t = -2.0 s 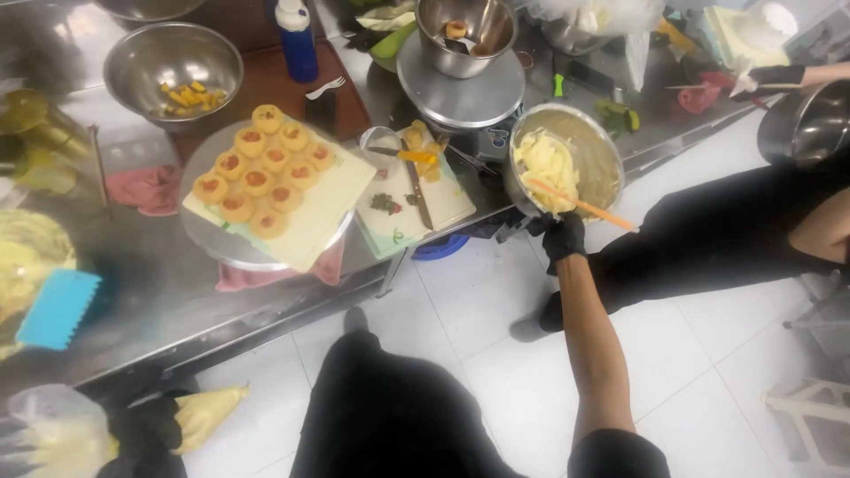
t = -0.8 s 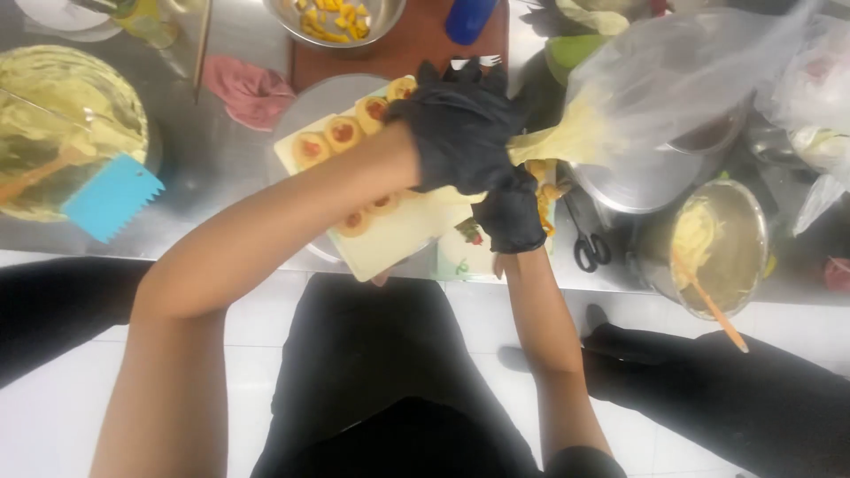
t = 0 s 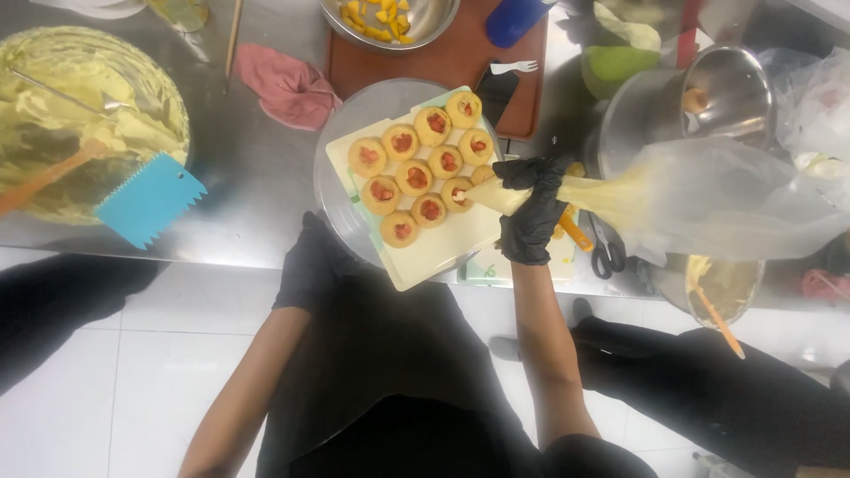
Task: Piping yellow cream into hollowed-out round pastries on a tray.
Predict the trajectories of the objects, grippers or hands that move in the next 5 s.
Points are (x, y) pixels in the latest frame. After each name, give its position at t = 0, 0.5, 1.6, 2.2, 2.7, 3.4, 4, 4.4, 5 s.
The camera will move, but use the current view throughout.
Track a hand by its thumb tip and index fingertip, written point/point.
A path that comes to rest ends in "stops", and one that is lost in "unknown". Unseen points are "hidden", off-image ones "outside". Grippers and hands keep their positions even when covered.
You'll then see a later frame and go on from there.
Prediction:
piping bag of yellow cream: (611, 199) (599, 220) (614, 249) (623, 252) (619, 262) (609, 269) (635, 238) (611, 217) (627, 220)
cream-colored tray of round pastries: (422, 187) (421, 200) (416, 202) stops
left hand: (315, 216)/(337, 218) (305, 231)/(334, 215) (319, 243)/(308, 250) (319, 243)/(307, 253) (315, 241)/(304, 255) (321, 236)/(306, 251) (319, 237)/(300, 255) (326, 248)/(309, 250) (325, 258)/(314, 243)
right hand: (562, 158)/(528, 181) (537, 186)/(501, 210) (569, 216)/(521, 232) (578, 218)/(536, 234) (563, 228)/(520, 256) (558, 237)/(513, 272) (594, 206)/(550, 228) (558, 187)/(519, 210) (574, 185)/(535, 215)

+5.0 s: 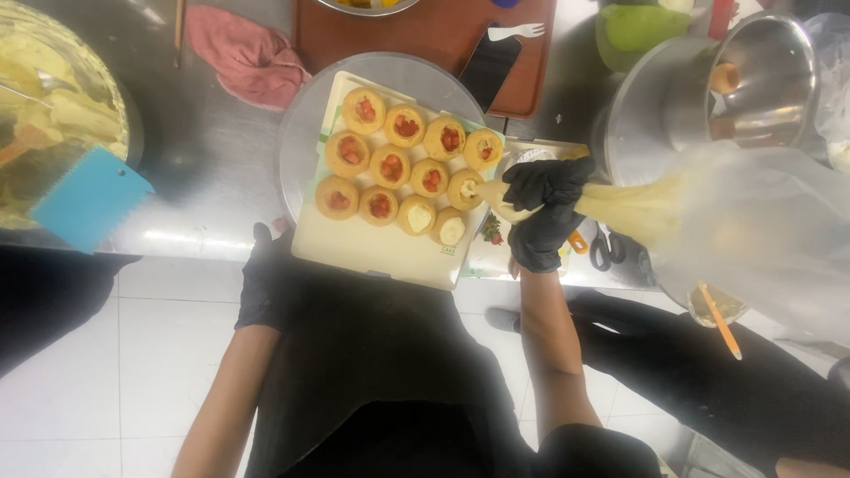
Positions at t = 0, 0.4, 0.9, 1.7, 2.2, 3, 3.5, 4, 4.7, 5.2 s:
piping bag of yellow cream: (644, 212) (624, 199) (632, 204) (639, 208) (650, 211) (677, 185) (632, 161) (639, 164) (657, 167) (647, 178)
left hand: (305, 241)/(294, 223) (304, 229)/(284, 235) (293, 219)/(284, 238) (291, 216)/(285, 238) (298, 222)/(286, 235) (296, 227)/(282, 242) (299, 236)/(289, 233) (301, 241)/(293, 232) (295, 226)/(277, 234) (294, 226)/(281, 239)
right hand: (585, 168)/(537, 200) (558, 163)/(522, 183) (569, 160)/(523, 179) (580, 170)/(536, 194) (593, 175)/(546, 204) (618, 144)/(574, 163) (572, 122)/(531, 147) (579, 121)/(542, 141) (597, 119)/(561, 144) (580, 130)/(551, 144)

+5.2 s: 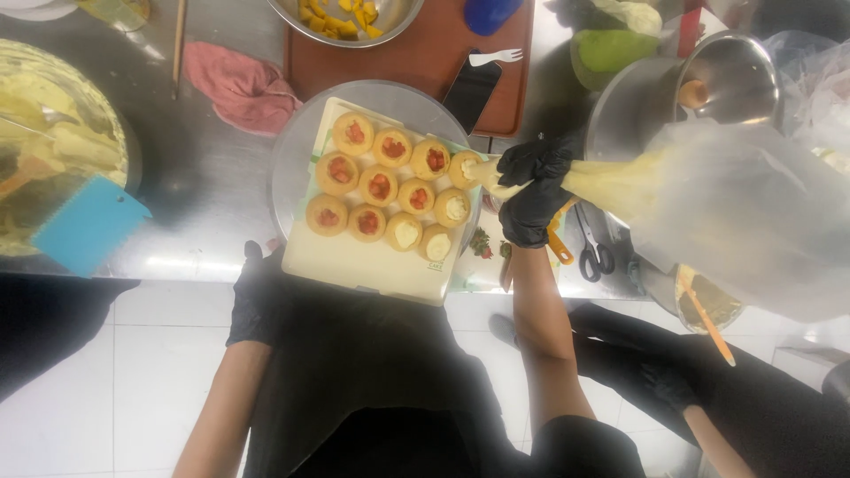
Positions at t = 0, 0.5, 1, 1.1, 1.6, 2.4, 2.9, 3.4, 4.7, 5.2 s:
piping bag of yellow cream: (624, 186) (603, 150) (584, 131) (584, 131) (595, 152) (595, 163) (587, 158) (591, 145) (558, 191) (558, 186)
left hand: (288, 244)/(275, 257) (292, 254)/(278, 255) (296, 259)/(277, 254) (291, 256)/(275, 256) (289, 248)/(279, 254) (290, 252)/(281, 249) (296, 255)/(283, 248) (298, 257)/(282, 250) (301, 259)/(288, 250) (292, 251)/(287, 250)
right hand: (559, 143)/(532, 156) (545, 119)/(514, 131) (519, 104)/(489, 125) (521, 102)/(490, 128) (540, 124)/(504, 151) (529, 130)/(499, 151) (528, 124)/(501, 145) (537, 118)/(508, 142) (491, 161)/(464, 185) (494, 154)/(469, 181)

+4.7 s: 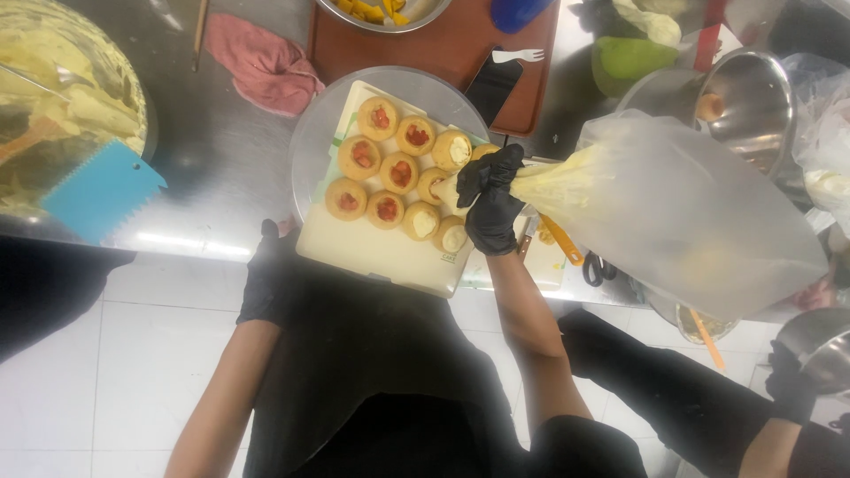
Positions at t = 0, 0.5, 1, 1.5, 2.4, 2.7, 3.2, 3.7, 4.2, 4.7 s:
piping bag of yellow cream: (574, 187) (575, 182) (586, 185) (586, 187) (583, 200) (576, 196) (595, 192) (603, 206) (589, 205) (683, 190)
right hand: (511, 153)/(481, 176) (515, 146)/(486, 172) (529, 151)/(499, 177) (526, 156)/(496, 182) (527, 169)/(494, 195) (521, 164)/(489, 191) (533, 155)/(495, 184) (550, 167)/(511, 190) (533, 167)/(492, 201) (639, 229)/(636, 181)

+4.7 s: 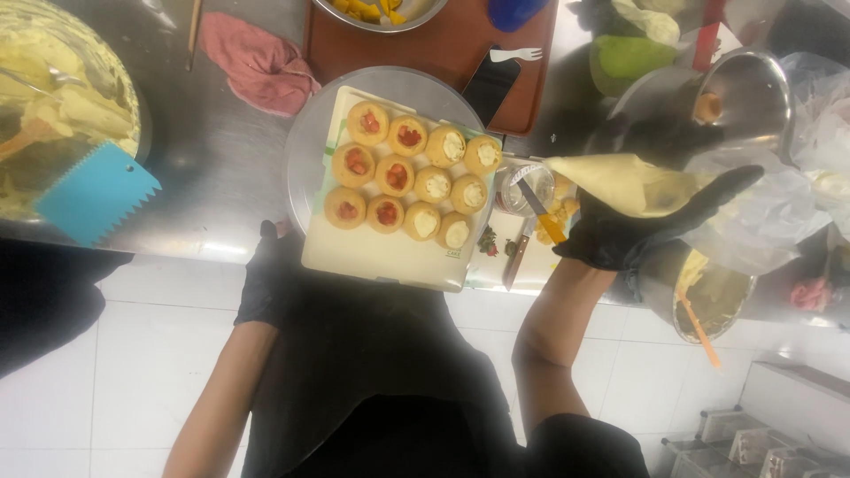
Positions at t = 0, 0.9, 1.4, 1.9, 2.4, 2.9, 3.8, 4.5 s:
piping bag of yellow cream: (677, 194) (529, 174) (535, 163) (536, 168) (538, 179) (528, 153) (548, 160) (549, 156)
left hand: (301, 242)/(294, 228) (287, 230)/(312, 214) (287, 231)/(311, 211) (281, 233)/(307, 214) (291, 234)/(302, 214) (299, 238)/(307, 217) (314, 250)/(298, 213) (314, 253)/(300, 224)
right hand: (634, 232)/(631, 185) (457, 146)/(429, 169) (467, 139)/(440, 162) (466, 145)/(442, 167) (468, 151)/(445, 174) (460, 140)/(439, 171) (475, 142)/(452, 159) (474, 143)/(452, 173)

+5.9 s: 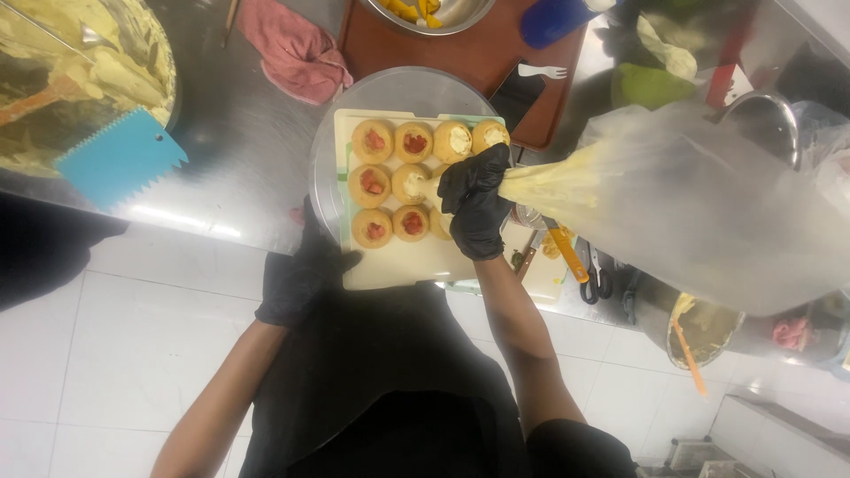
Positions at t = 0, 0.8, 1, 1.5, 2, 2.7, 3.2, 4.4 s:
piping bag of yellow cream: (568, 186) (574, 187) (598, 156) (545, 91) (557, 85) (564, 91) (553, 77) (552, 81)
right hand: (495, 156)/(466, 184) (510, 156)/(475, 189) (532, 123)/(492, 158) (473, 76)/(453, 114) (486, 68)/(464, 99) (490, 72)/(470, 109) (472, 72)/(464, 93) (474, 67)/(455, 113)

